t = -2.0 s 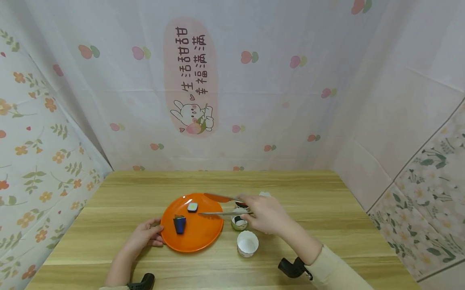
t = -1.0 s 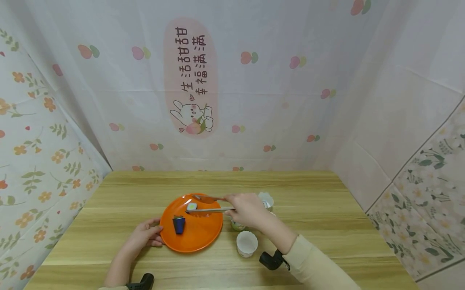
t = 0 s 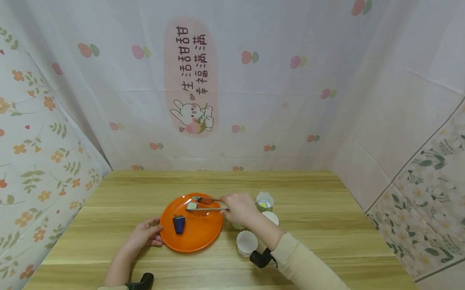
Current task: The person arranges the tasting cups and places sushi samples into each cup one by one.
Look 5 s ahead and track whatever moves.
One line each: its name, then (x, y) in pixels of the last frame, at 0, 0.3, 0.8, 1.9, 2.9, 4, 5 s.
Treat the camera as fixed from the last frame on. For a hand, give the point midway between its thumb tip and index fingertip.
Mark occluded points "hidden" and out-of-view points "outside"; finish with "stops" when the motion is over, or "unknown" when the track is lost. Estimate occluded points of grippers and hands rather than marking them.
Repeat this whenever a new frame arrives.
metal serving tongs: (214, 205) (213, 205) (212, 205) (213, 207) (215, 207) (224, 210) (242, 209)
small sushi roll with green center: (192, 206) (192, 206) (192, 206) (193, 207) (196, 207) (203, 208) (220, 206)
right hand: (222, 209) (220, 208) (218, 209) (221, 209) (225, 211) (237, 214) (257, 213)

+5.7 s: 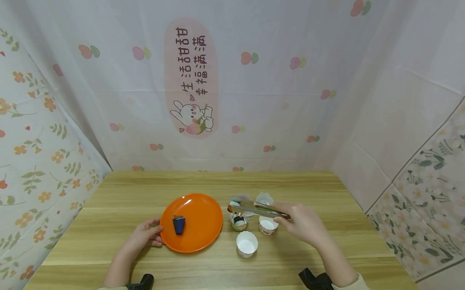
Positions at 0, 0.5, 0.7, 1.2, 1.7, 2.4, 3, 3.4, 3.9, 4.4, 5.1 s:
metal serving tongs: (259, 209) (270, 211) (275, 212) (287, 216) (292, 219) (293, 221) (291, 221) (290, 221) (287, 221) (281, 215) (270, 212)
small sushi roll with green center: (235, 205) (245, 205) (249, 206) (259, 210) (266, 213) (268, 216) (268, 226) stops
right hand: (275, 214) (287, 216) (291, 217) (303, 221) (308, 225) (309, 227) (308, 229) (306, 228) (301, 227) (296, 221) (283, 216)

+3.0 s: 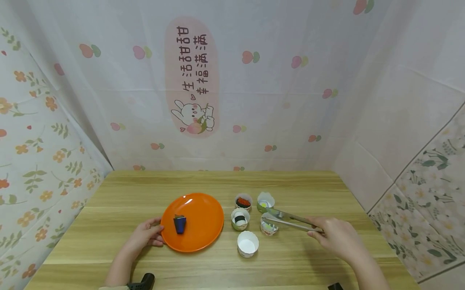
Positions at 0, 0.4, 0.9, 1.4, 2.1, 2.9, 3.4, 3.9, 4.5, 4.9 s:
metal serving tongs: (292, 221) (291, 221) (288, 221) (282, 215) (271, 212) (257, 207) (243, 211) (233, 215) (223, 219) (217, 221)
right hand: (309, 229) (307, 228) (303, 227) (298, 221) (285, 216) (270, 210) (257, 213) (246, 217) (236, 221) (228, 223)

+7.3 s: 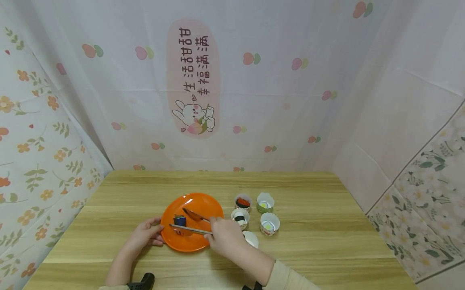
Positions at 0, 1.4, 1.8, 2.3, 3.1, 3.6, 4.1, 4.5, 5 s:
metal serving tongs: (200, 225) (201, 222) (202, 222) (203, 222) (208, 221) (211, 219) (215, 219) (220, 221) (230, 222)
dark cone sushi with red topping: (180, 223) (181, 219) (181, 220) (182, 219) (186, 217) (189, 216) (193, 215) (197, 218) (205, 220)
right hand: (211, 233) (212, 229) (213, 229) (213, 226) (219, 226) (224, 225) (229, 225) (236, 224) (246, 225)

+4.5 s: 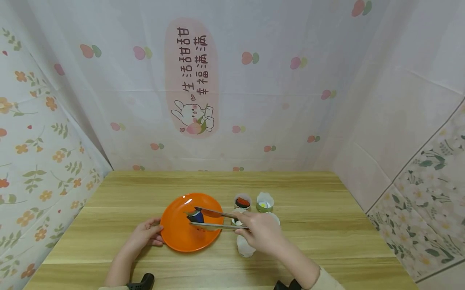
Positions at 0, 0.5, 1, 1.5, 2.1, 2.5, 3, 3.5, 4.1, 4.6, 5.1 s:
metal serving tongs: (219, 221) (229, 222) (238, 222) (251, 224) (261, 227) (269, 230) (274, 234) (276, 236) (275, 238) (274, 237) (275, 233)
dark cone sushi with red topping: (196, 218) (204, 220) (212, 220) (224, 222) (234, 225) (241, 229) (245, 233) (247, 236) (251, 240) (249, 244) (249, 244)
right hand: (235, 224) (246, 225) (256, 225) (268, 227) (279, 229) (287, 233) (288, 236) (289, 239) (290, 241) (290, 239) (291, 235)

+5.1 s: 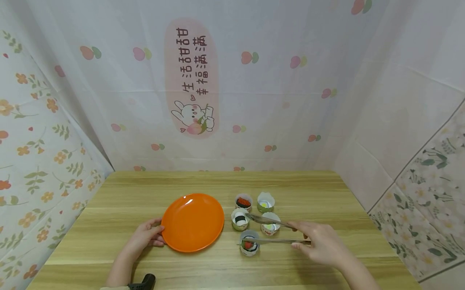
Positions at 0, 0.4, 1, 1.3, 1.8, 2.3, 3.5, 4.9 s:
metal serving tongs: (275, 233) (281, 226) (286, 218) (289, 213) (298, 208) (306, 204) (317, 203) (315, 209)
right hand: (292, 235) (294, 232) (299, 224) (303, 221) (310, 217) (318, 213) (329, 214) (326, 220)

